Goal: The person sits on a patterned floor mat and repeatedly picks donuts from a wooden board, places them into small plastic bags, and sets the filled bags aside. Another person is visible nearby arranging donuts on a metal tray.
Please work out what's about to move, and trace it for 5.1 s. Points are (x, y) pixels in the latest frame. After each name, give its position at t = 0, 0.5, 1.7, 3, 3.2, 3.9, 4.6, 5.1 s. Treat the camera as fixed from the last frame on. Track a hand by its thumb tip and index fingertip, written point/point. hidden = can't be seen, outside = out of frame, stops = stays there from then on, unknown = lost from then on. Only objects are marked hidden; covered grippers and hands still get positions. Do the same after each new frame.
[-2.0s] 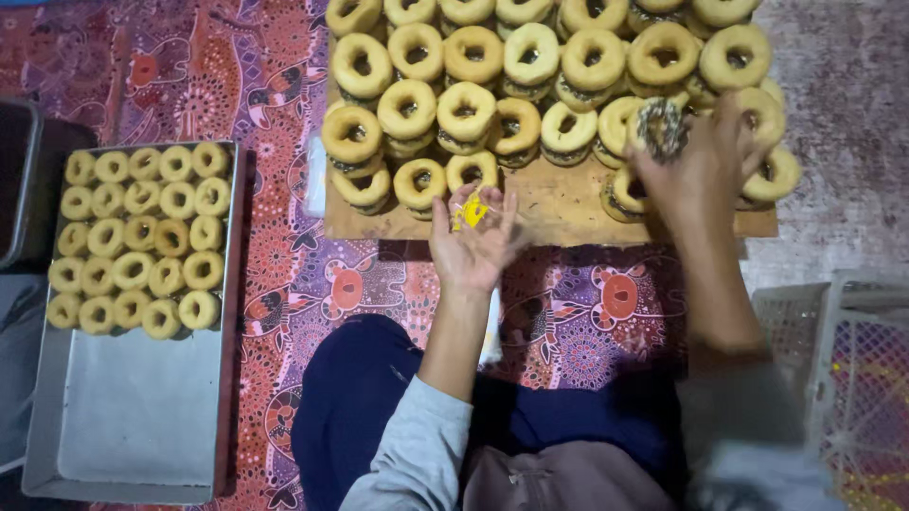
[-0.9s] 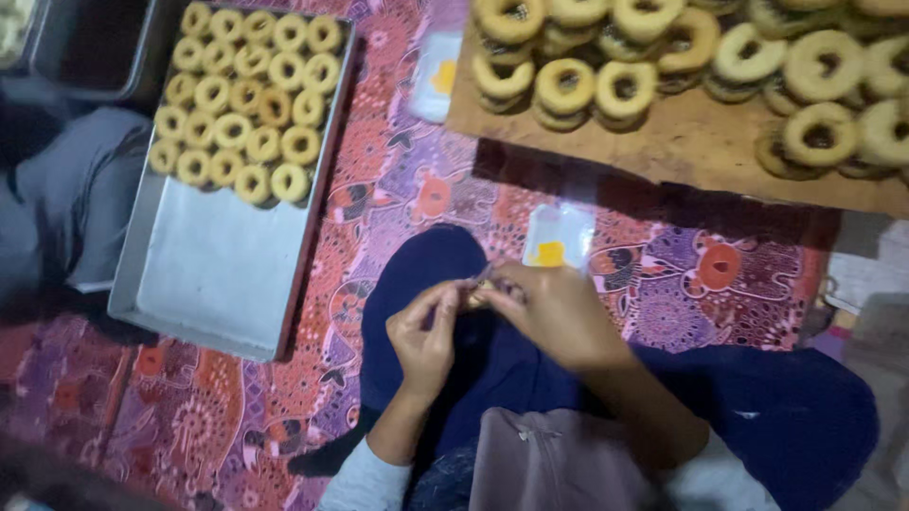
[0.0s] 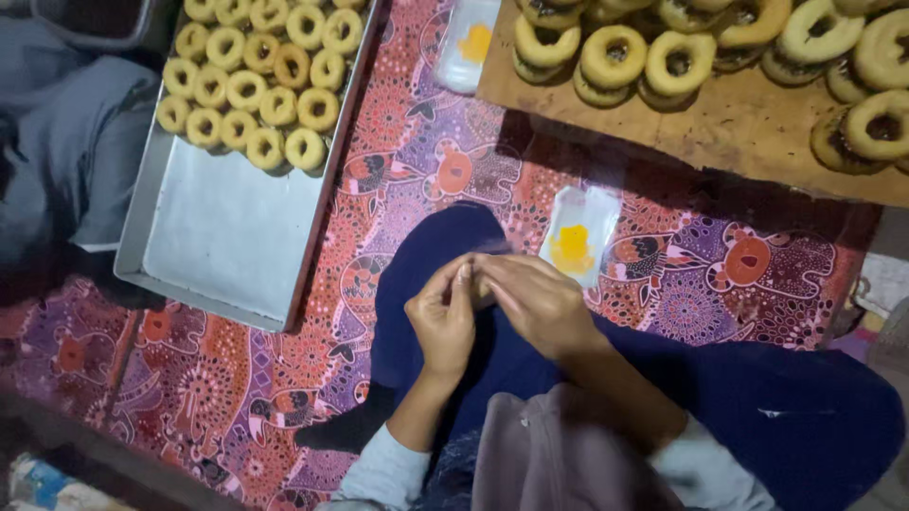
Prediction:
chocolate sprinkle donut: (481, 290) (478, 300) (634, 252) hidden hidden (656, 263) stops
chocolate sprinkle donut: (881, 128) (881, 128) (881, 128) (881, 128) (881, 128) (795, 215) (636, 209) (514, 283)
clear plastic bag with yellow logo: (481, 284) (484, 288) (631, 253) hidden hidden (656, 263) stops
clear plastic bag with yellow logo: hidden hidden (595, 242) (651, 207) (671, 183) (638, 150) (633, 198) (515, 280)
left hand: (465, 271)/(470, 259) (468, 276)/(473, 267) (585, 228)/(588, 208) (645, 215)/(657, 193) (664, 180)/(652, 142) (594, 122)/(640, 121) (649, 263)/(605, 178) (488, 291)/(492, 281)
right hand: (503, 289)/(497, 266) (533, 280)/(526, 252) (649, 251)/(640, 248) (669, 235)/(672, 199) (683, 237)/(684, 198) (776, 251)/(836, 189) (627, 239)/(677, 170) (534, 293)/(538, 276)

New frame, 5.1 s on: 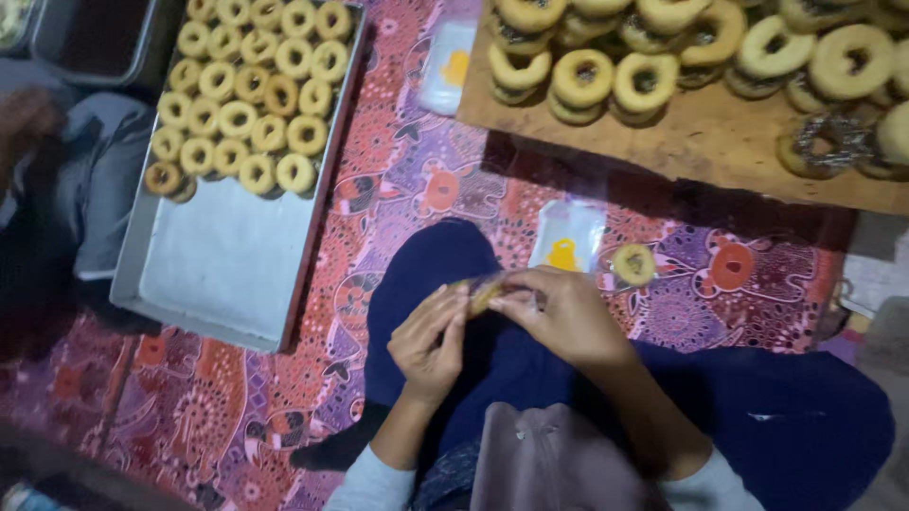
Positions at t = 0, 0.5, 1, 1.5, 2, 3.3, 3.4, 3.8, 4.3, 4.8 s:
chocolate sprinkle donut: (484, 295) (458, 312) (435, 326) (453, 333) (450, 303) hidden hidden hidden hidden hidden
clear plastic bag with yellow logo: (484, 292) (431, 324) (431, 317) (447, 322) (450, 300) hidden hidden hidden hidden hidden
clear plastic bag with yellow logo: hidden hidden hidden hidden hidden (572, 225) (571, 218) (604, 204) (707, 216) (790, 112)
left hand: (458, 304)/(462, 294) (421, 311)/(427, 303) (414, 318)/(399, 299) (412, 322)/(408, 306) (424, 314)/(428, 324) (575, 232)/(575, 216) (579, 219)/(570, 190) (589, 206)/(595, 199) (694, 243)/(698, 232) (783, 71)/(770, 59)
right hand: (503, 304)/(507, 287) (435, 323)/(411, 296) (459, 331)/(450, 304) (465, 316)/(456, 304) (487, 303)/(491, 305) (588, 217)/(592, 213) (589, 209)/(589, 203) (632, 223)/(648, 194) (708, 251)/(714, 219) outside

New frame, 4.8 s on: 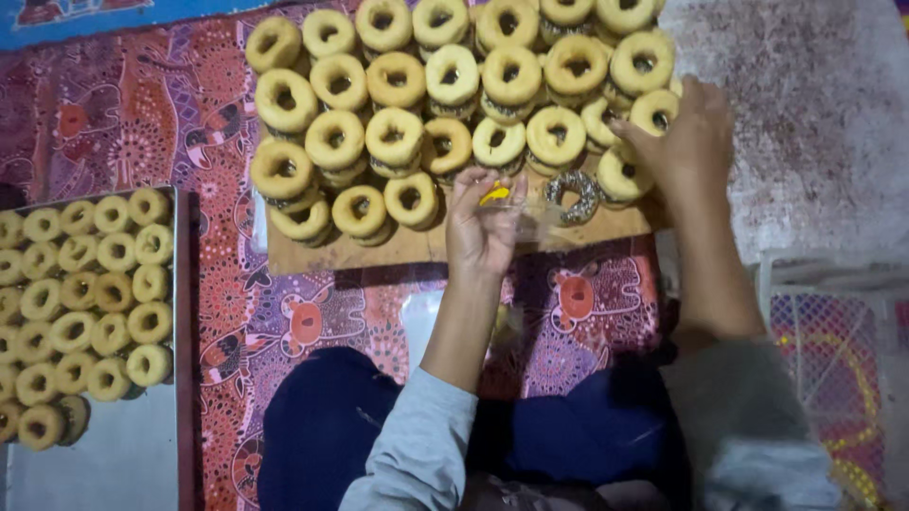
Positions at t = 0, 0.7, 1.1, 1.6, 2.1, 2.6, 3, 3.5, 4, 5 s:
chocolate sprinkle donut: hidden hidden hidden hidden (428, 366) (428, 366) (428, 366) (428, 366) (428, 366) (541, 332)
chocolate sprinkle donut: (659, 116) (513, 248) (490, 259) (445, 271) (365, 396) (322, 458) (316, 426) (343, 441) (369, 425) (507, 315)
clear plastic bag with yellow logo: hidden hidden hidden hidden (427, 368) (427, 368) (427, 368) (427, 368) (427, 368) (541, 332)
clear plastic bag with yellow logo: (511, 207) (484, 209) (473, 247) (430, 276) (347, 404) (305, 461) (298, 414) (330, 443) (364, 428) (510, 315)
left hand: (490, 182)/(478, 176) (453, 189)/(454, 181) (434, 209)/(436, 189) (481, 343)/(440, 313) (310, 428)/(312, 417) (298, 438)/(302, 421) (284, 452)/(287, 433) (304, 462)/(315, 459) (351, 446)/(353, 451) (497, 320)/(515, 324)
right hand: (621, 126)/(673, 92) (519, 280)/(545, 232) (488, 303)/(510, 255) (468, 313)/(464, 264) (352, 397)/(343, 378) (287, 462)/(259, 446) (360, 411)/(349, 384) (354, 421)/(355, 423) (448, 381)/(451, 357) (512, 311)/(519, 296)

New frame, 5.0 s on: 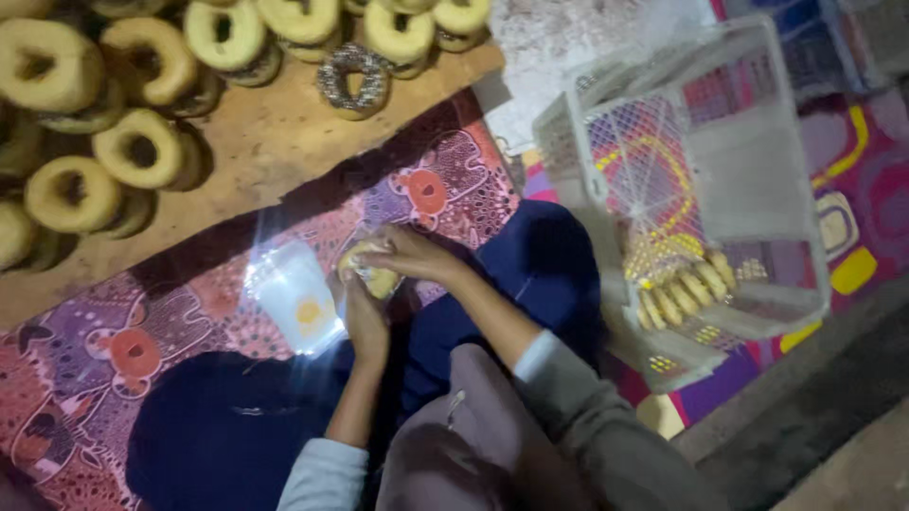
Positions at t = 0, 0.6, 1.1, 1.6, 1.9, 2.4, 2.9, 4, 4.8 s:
clear plastic bag with yellow logo: hidden (319, 322) (319, 303) (350, 228) (375, 200) (383, 99) (393, 106) (393, 178) (333, 123)
left hand: (359, 274)/(382, 268) (310, 314)/(294, 301) (314, 298)/(300, 283) (328, 216)/(324, 211) (340, 190)/(336, 185) (397, 162)/(401, 155) (361, 101)/(366, 73) (388, 182)/(379, 148) (265, 100)/(252, 101)
right hand: (361, 261)/(365, 241) (667, 291)/(679, 279) (318, 279)/(306, 272) (364, 213)/(355, 200) (396, 187)/(382, 163) (411, 145)/(390, 106) (443, 92)/(451, 59) (425, 173)/(425, 163) (401, 72)/(430, 25)

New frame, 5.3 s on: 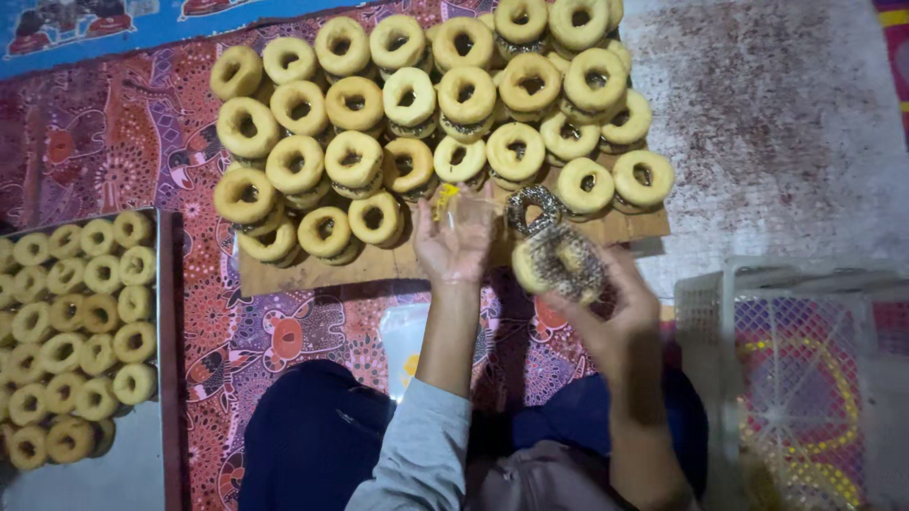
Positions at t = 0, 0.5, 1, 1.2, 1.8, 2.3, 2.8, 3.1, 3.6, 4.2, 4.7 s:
chocolate sprinkle donut: (560, 265) (431, 276) (313, 477) (302, 490) (327, 472) (322, 435) (472, 353) (474, 355) (477, 358) stops
chocolate sprinkle donut: (533, 210) (533, 210) (533, 210) (533, 210) (533, 210) (533, 210) (533, 210) (533, 210) (533, 210) (521, 236) (423, 265)
clear plastic bag with yellow logo: (463, 212) (421, 277) (321, 454) (309, 476) (324, 456) (328, 432) (472, 353) (474, 355) (477, 358) stops
clear plastic bag with yellow logo: hidden hidden hidden hidden hidden hidden (425, 359) (419, 349) (444, 298) (427, 263) (419, 259)
left hand: (423, 204)/(459, 190) (473, 366)/(385, 292) (292, 443)/(304, 434) (301, 445)/(311, 435) (271, 470)/(269, 453) (305, 455)/(305, 471) (417, 358)/(414, 348) (421, 350)/(404, 330) (438, 331)/(439, 326) (384, 246)/(407, 253) (429, 273)/(444, 248)
right hand: (546, 293)/(574, 238) (446, 313)/(459, 255) (323, 464)/(335, 456) (298, 472)/(281, 458) (355, 461)/(346, 437) (374, 431)/(378, 436) (485, 329)/(493, 318) (430, 329)/(436, 315) (444, 323)/(443, 290) (495, 255)/(545, 233) (434, 300)/(434, 254)

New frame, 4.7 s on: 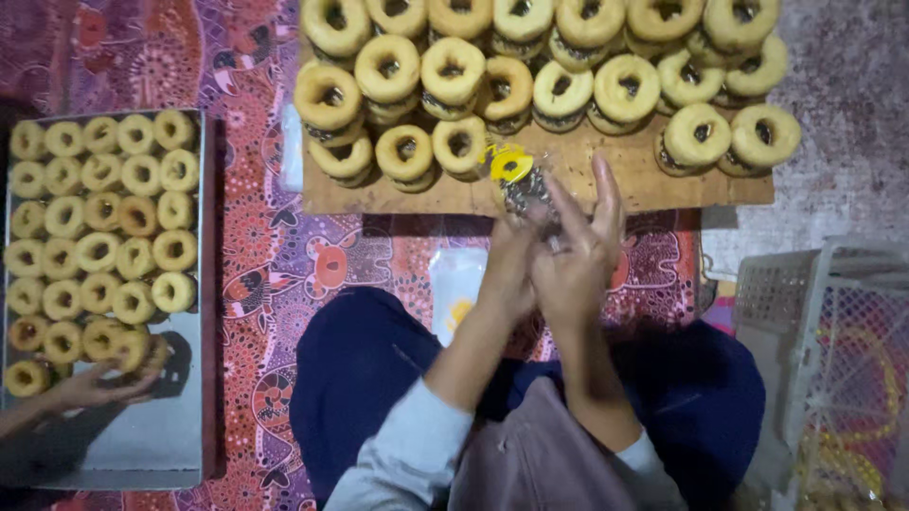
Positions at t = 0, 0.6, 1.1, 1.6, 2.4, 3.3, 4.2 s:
chocolate sprinkle donut: (524, 192) (404, 311) (363, 421) (355, 402) (377, 396) (384, 405) (541, 293)
clear plastic bag with yellow logo: (520, 185) (403, 304) (369, 406) (364, 385) (375, 387) (386, 399) (539, 295)
left hand: (529, 202)/(539, 177) (423, 346)/(417, 325) (346, 382)/(353, 370) (326, 397)/(339, 373) (345, 384)/(339, 367) (340, 394)/(341, 394) (463, 299)/(459, 282)
right hand: (533, 233)/(550, 178) (438, 324)/(423, 288) (351, 401)/(334, 386) (408, 385)/(400, 354) (393, 382)/(389, 370) (398, 377)/(395, 375) (549, 278)/(558, 276)

